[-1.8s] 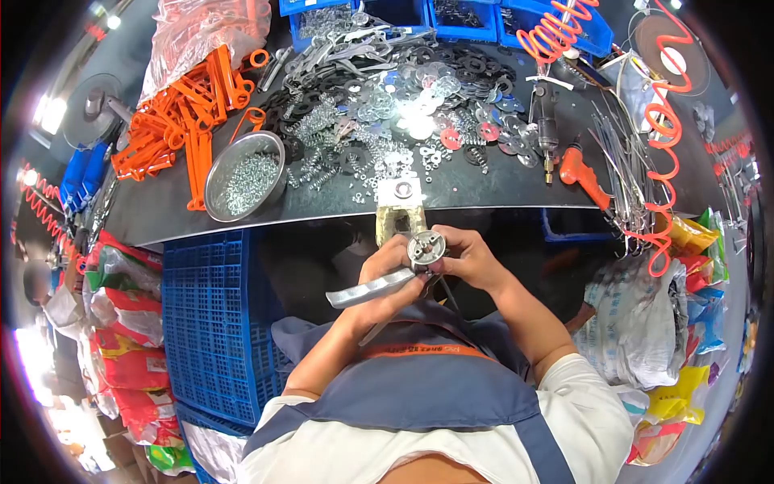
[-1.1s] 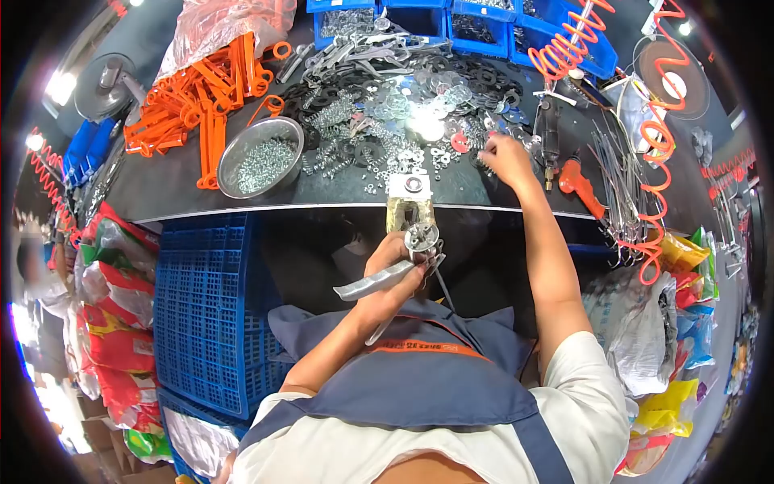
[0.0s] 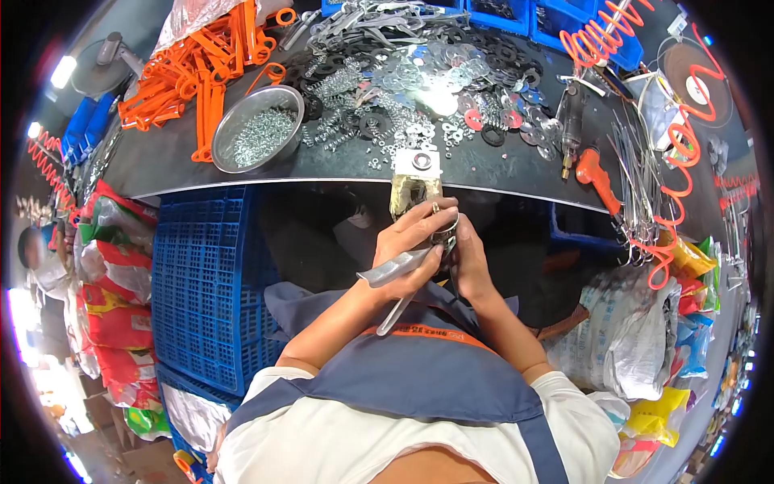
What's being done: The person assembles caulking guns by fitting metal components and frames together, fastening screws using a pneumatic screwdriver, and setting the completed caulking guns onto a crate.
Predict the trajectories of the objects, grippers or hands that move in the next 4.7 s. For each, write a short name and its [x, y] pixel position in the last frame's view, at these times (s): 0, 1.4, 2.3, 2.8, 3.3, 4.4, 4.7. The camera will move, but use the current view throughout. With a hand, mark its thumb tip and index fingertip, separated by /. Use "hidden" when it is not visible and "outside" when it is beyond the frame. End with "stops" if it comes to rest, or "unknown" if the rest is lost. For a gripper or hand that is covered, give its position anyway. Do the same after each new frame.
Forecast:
silver caulking gun handle with rod: [440, 240] [417, 227] [416, 215] [417, 213] [413, 227] stops
orange caulking gun frame: [203, 119] [203, 119] [203, 119] [203, 119] [193, 114] [398, 70] [345, 118]
gray metal disc with holes: hidden hidden hidden hidden [488, 149] [342, 155] [475, 167]
black ring washer: [492, 137] [457, 160] [423, 198] hidden hidden hidden hidden
left hand: [437, 249]/[454, 214] [433, 238]/[433, 199] [419, 241]/[431, 210] [417, 242]/[431, 210] [194, 134]/[189, 136] [398, 215]/[412, 166] [408, 208]/[407, 155]
right hand: [469, 221]/[436, 213] [471, 156]/[474, 164] [431, 188]/[443, 191] [476, 124]/[487, 121] [494, 144]/[496, 145] [366, 146]/[359, 136] [503, 168]/[492, 163]

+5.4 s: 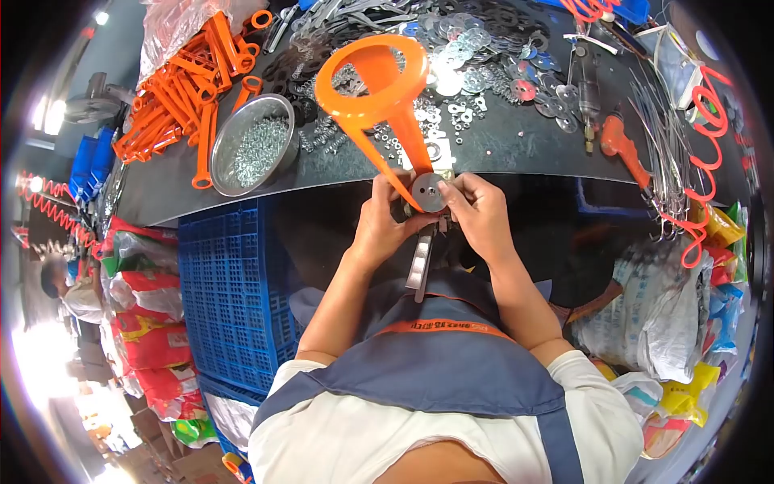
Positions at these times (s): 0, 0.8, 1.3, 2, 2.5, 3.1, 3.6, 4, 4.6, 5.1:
orange caulking gun frame: [389, 121] [393, 128] [399, 120] [363, 126] [363, 126] [363, 126] [363, 126] [363, 126] [456, 160] [414, 116]
orange pneumatic screwdriver: [619, 145] [619, 145] [619, 145] [611, 137] [657, 171] [552, 261] [533, 257] [556, 245] [536, 191] [456, 152]
small silver screw: hidden hidden hidden hidden hidden [388, 248] [396, 246] [398, 230] hidden hidden
left hand: [434, 219]/[408, 172] [431, 221]/[424, 184] [430, 220]/[428, 185] [288, 146]/[283, 131] [232, 124]/[239, 126] [358, 244]/[378, 240] [375, 240]/[394, 249] [383, 234]/[400, 231] [432, 224]/[435, 209] [435, 223]/[439, 210]
right hand: [442, 184]/[449, 203] [438, 202]/[448, 213] [438, 204]/[451, 218] [624, 160]/[627, 137] [645, 176]/[647, 164] [527, 321]/[504, 272] [507, 307]/[486, 268] [525, 291]/[508, 245] [509, 220]/[491, 199] [483, 187]/[493, 179]

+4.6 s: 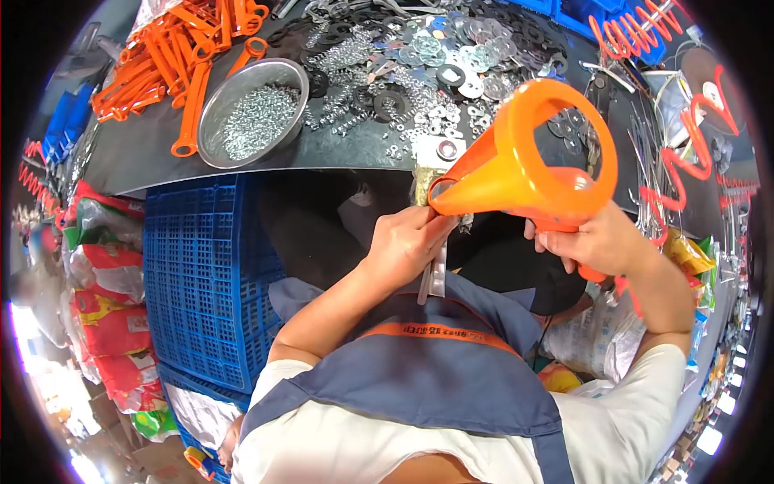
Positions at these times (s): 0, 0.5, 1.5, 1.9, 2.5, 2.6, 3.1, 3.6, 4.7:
orange caulking gun frame: [502, 169] [469, 115] [467, 120] [478, 135] [478, 135] [478, 135] [478, 135] [478, 135] [473, 122]
orange pneumatic screwdriver: [566, 212] [532, 171] [555, 202] [636, 302] [557, 319] [557, 319] [546, 323] [560, 316] [552, 268]
left hand: [449, 227]/[457, 212] [452, 225]/[460, 213] [452, 224]/[456, 216] [378, 218]/[386, 208] [395, 258]/[405, 250] [394, 256]/[403, 245] [396, 256]/[405, 256] [403, 249]/[415, 248] [460, 218]/[446, 191]
right hand: [546, 237]/[528, 213] [530, 202]/[533, 195] [532, 211]/[521, 197] [590, 302]/[579, 237] [520, 322]/[505, 289] [520, 322]/[506, 289] [511, 320]/[497, 290] [526, 320]/[516, 288] [528, 243]/[500, 202]

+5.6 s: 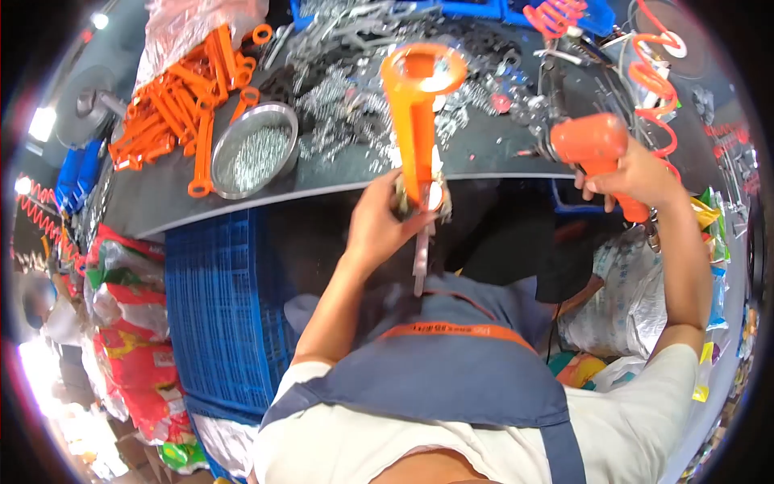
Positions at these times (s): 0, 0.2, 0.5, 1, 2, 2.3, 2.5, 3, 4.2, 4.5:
silver caulking gun handle with rod: [424, 236] [424, 236] [424, 236] [368, 239] [422, 235] [421, 228] [418, 229] [411, 224] stops
orange caulking gun frame: [418, 127] [415, 133] [415, 133] [226, 155] [411, 136] [416, 120] [416, 126] [419, 108] stops
black pneumatic nut driver: [554, 90] [554, 90] [554, 90] [554, 90] [554, 90] [554, 90] [554, 90] [562, 80] [496, 84] [448, 103]
shiny plunger disc: hidden hidden hidden [459, 141] [467, 106] [469, 96] [429, 100] hidden [407, 97] [415, 96]
left hand: [427, 214]/[406, 178] [274, 141]/[246, 126] [320, 149]/[291, 112] [215, 212]/[303, 155] [414, 183]/[434, 170] [422, 169]/[437, 162] [431, 164]/[435, 162] [429, 153]/[433, 158] [426, 154]/[430, 150] [428, 153]/[435, 150]
right hand: [592, 184]/[575, 150] [613, 164]/[611, 159] [592, 153]/[595, 130] [443, 261]/[441, 253] [429, 158]/[420, 150] [479, 103]/[476, 84] [435, 113]/[431, 87] [556, 71]/[566, 59] [468, 90]/[473, 67] [429, 111]/[431, 94]

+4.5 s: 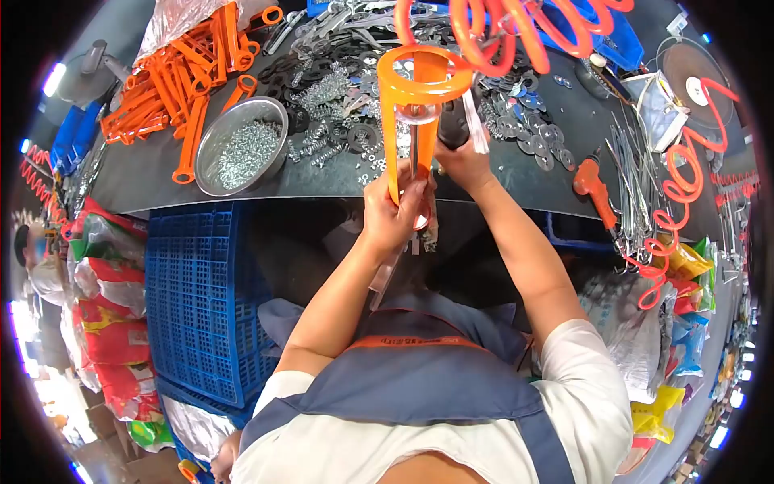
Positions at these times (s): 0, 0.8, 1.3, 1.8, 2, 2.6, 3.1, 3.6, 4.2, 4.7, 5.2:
silver caulking gun handle with rod: [393, 257] [394, 254] [390, 255] [394, 256] [388, 265] [360, 265] [225, 327] [177, 349] stops
orange caulking gun frame: [415, 127] [426, 130] [425, 125] [422, 142] [362, 141] [243, 222] [193, 301] [216, 357] [205, 353] stops
black pneumatic nut driver: [453, 123] outside outside [564, 118] [567, 144] stops
shiny plunger disc: [417, 113] [432, 113] [436, 112] [427, 124] [353, 123] [172, 201] hidden hidden hidden hidden hidden
left hand: [422, 181]/[430, 177] [423, 182]/[427, 169] [423, 181]/[425, 171] [424, 191]/[429, 192] [400, 190]/[405, 193] [251, 225]/[276, 213] [194, 323]/[182, 310] [196, 336]/[184, 320] [359, 183]/[374, 163] [374, 168]/[385, 147] [374, 168]/[388, 149]
right hand: [431, 131]/[436, 113] outside outside [550, 128]/[562, 125] [532, 155]/[569, 137] [355, 289]/[361, 232] [360, 301]/[349, 292] [452, 139]/[446, 135] [485, 110]/[486, 103] [491, 106]/[495, 108] [640, 102]/[635, 99]

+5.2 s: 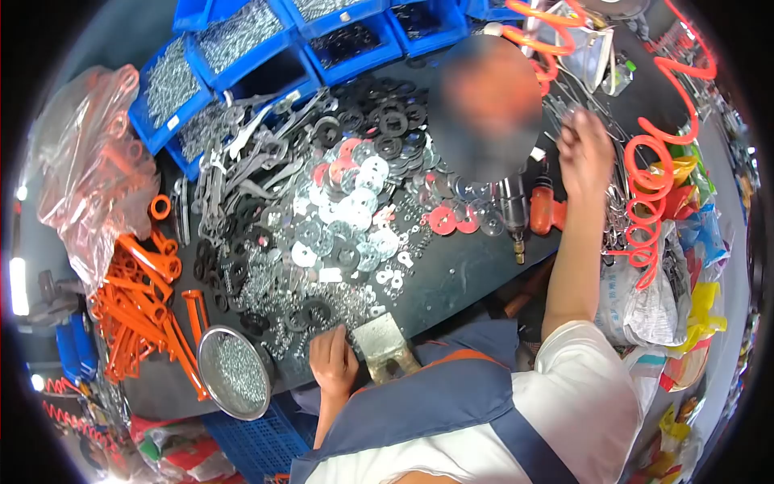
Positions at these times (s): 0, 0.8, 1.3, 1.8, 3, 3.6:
left hand: [343, 343]/[342, 328] [341, 342]/[343, 327] [343, 346]/[338, 330] [366, 355]/[344, 348] [297, 426]/[294, 426] outside
right hand: [579, 114]/[571, 108] [478, 76]/[483, 82] [530, 116]/[532, 116] [407, 276]/[405, 267] [354, 384]/[350, 381] [354, 383]/[347, 384]

